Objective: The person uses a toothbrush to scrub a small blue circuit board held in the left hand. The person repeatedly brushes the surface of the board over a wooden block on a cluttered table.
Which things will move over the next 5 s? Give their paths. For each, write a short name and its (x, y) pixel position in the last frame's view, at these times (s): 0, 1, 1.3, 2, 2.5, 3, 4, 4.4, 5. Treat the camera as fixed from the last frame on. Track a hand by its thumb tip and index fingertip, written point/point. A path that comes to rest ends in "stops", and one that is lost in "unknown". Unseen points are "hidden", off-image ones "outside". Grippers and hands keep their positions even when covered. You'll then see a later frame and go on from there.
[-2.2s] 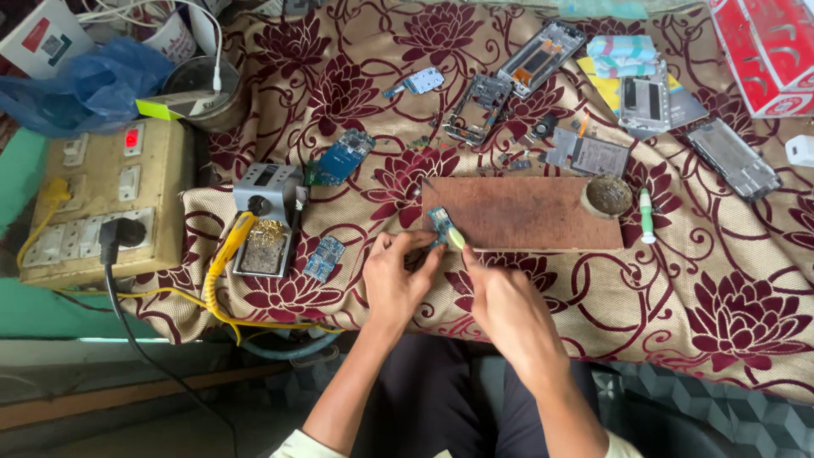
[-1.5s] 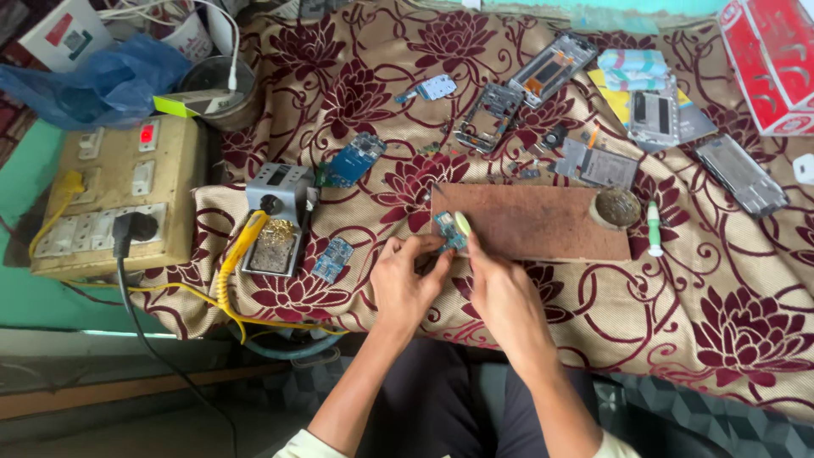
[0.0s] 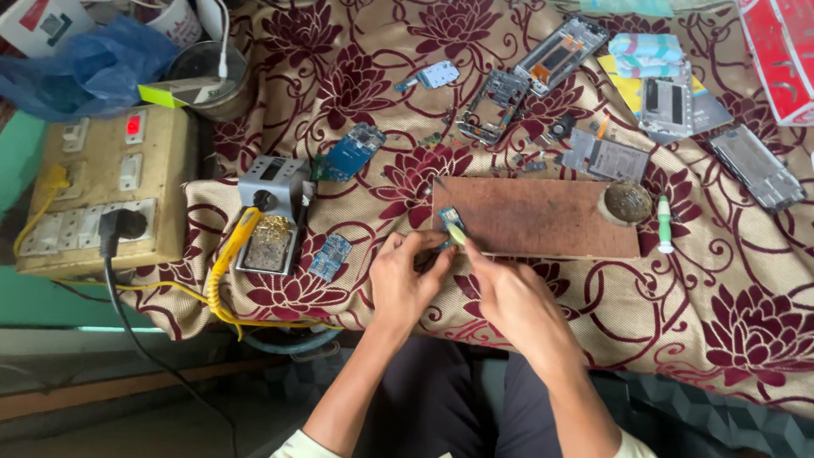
yellow-green toothbrush: (468, 247) (489, 235) (491, 233) (492, 232) (482, 236) (479, 242) (477, 252) (481, 248) (503, 244)
small blue L-shaped circuit board: (452, 226) (461, 239) (462, 237) (460, 234) (460, 252) (460, 250) (456, 253) (465, 255) (467, 259)
left hand: (451, 251)/(441, 239) (451, 260)/(432, 237) (452, 262)/(436, 231) (447, 258)/(436, 234) (458, 279)/(440, 245) (451, 272)/(455, 256) (457, 279)/(456, 262) (458, 277)/(456, 259) (459, 293)/(458, 261)
right hand: (481, 273)/(468, 240) (463, 265)/(477, 232) (469, 257)/(483, 232) (471, 255)/(478, 245) (472, 264)/(468, 266) (471, 260)/(472, 276) (469, 264)/(481, 275) (469, 267)/(470, 274) (486, 269)/(481, 277)

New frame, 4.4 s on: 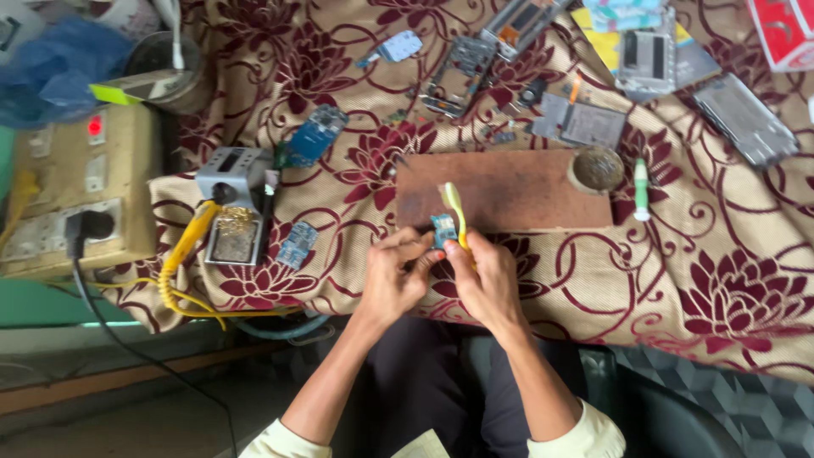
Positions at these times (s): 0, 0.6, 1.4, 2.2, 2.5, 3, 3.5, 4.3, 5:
yellow-green toothbrush: (460, 224) (484, 218) (480, 222) (489, 225) (478, 228) (473, 234) (490, 231) (490, 232) (495, 227)
small blue L-shaped circuit board: (444, 233) (447, 236) (447, 236) (444, 235) (447, 232) (449, 236) (451, 266) stops
left hand: (437, 255)/(435, 237) (438, 272)/(438, 239) (441, 267)/(438, 239) (438, 265)/(435, 239) (432, 257)/(434, 239) (440, 261)/(431, 224) (433, 258)/(429, 223) (438, 259)/(439, 251) (441, 260)/(442, 252)
right hand: (448, 244)/(451, 251) (467, 245)/(463, 254) (464, 247)/(463, 261) (463, 256)/(460, 246) (456, 257)/(455, 256) (456, 259)/(455, 264) (468, 252)/(458, 245) (455, 258)/(451, 243) (457, 253)/(461, 256)

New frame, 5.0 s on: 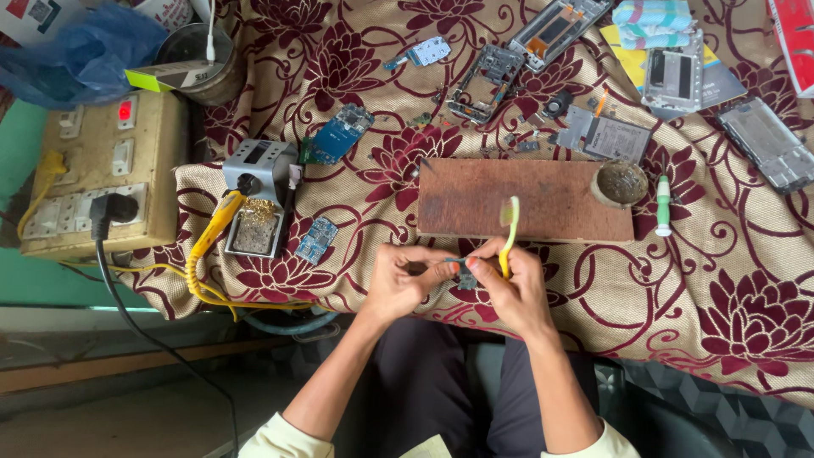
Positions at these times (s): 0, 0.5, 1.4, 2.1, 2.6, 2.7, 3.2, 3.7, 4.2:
yellow-green toothbrush: (510, 238) (510, 241) (509, 239) (512, 242) (514, 247) (514, 248) (516, 255) (527, 249) (515, 254)
right hand: (471, 262)/(474, 265) (466, 262)/(468, 244) (469, 260)/(470, 261) (466, 266)/(467, 244) (466, 269)/(469, 252) (467, 270)/(470, 252) (470, 270)/(475, 256) (473, 265)/(480, 246) (466, 276)/(470, 253)

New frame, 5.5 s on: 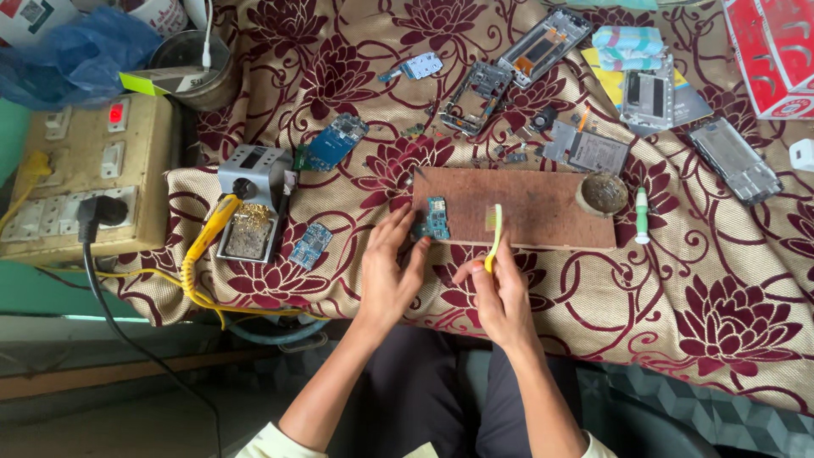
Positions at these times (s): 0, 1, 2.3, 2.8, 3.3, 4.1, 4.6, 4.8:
yellow-green toothbrush: (493, 246) (464, 249) (467, 251) (466, 251) (465, 242) (466, 238) (477, 239) (477, 239)
left hand: (422, 243)/(411, 213) (433, 245)/(424, 224) stops
right hand: (478, 268)/(499, 218) (466, 278)/(467, 234) (466, 280)/(469, 234) (466, 280)/(469, 234) (473, 272)/(469, 233) (480, 261)/(467, 234) (485, 262)/(477, 232) (487, 262)/(479, 233)

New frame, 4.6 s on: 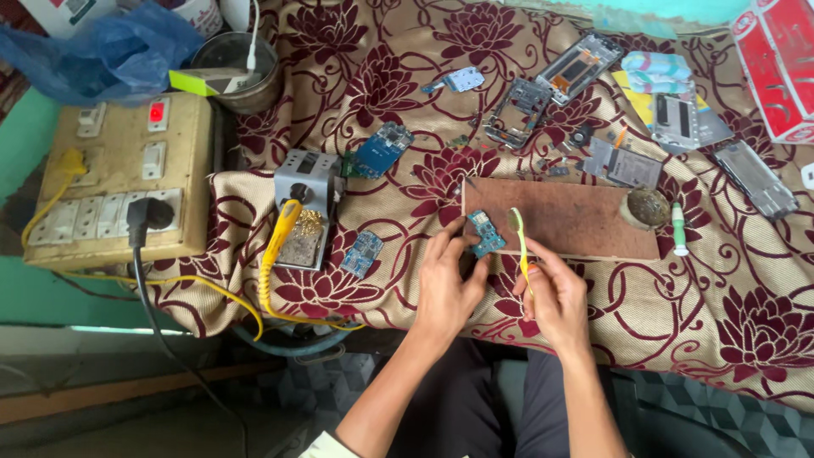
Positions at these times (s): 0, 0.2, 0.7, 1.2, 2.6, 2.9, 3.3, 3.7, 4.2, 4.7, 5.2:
right hand: (531, 270)/(522, 241) (533, 271)/(524, 242) (533, 274)/(525, 243) (533, 276)/(525, 243) (526, 281)/(520, 250) stops

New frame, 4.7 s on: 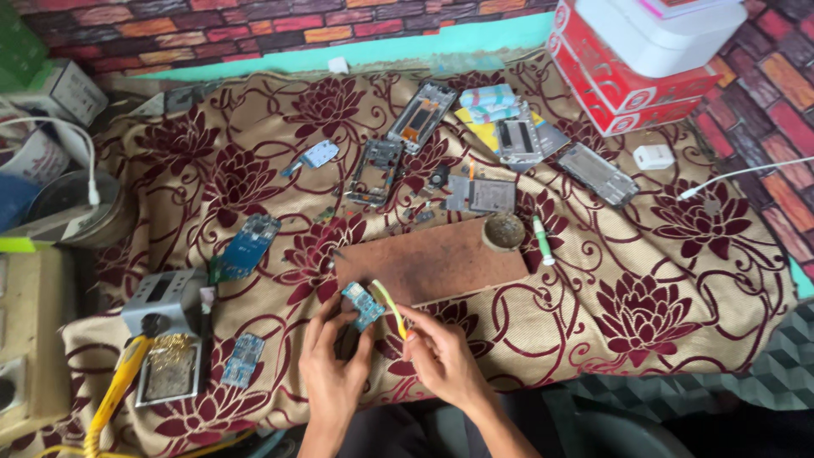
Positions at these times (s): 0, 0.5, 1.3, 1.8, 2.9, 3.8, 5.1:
yellow-green toothbrush: (397, 314) (396, 314) (390, 329) (392, 322) (388, 316) (439, 318) (396, 319)
right hand: (411, 339)/(398, 306) (411, 339)/(399, 305) (402, 347)/(387, 315) (406, 347)/(392, 316) (402, 338)/(389, 307) (439, 317)/(435, 312) (404, 327)/(413, 349)

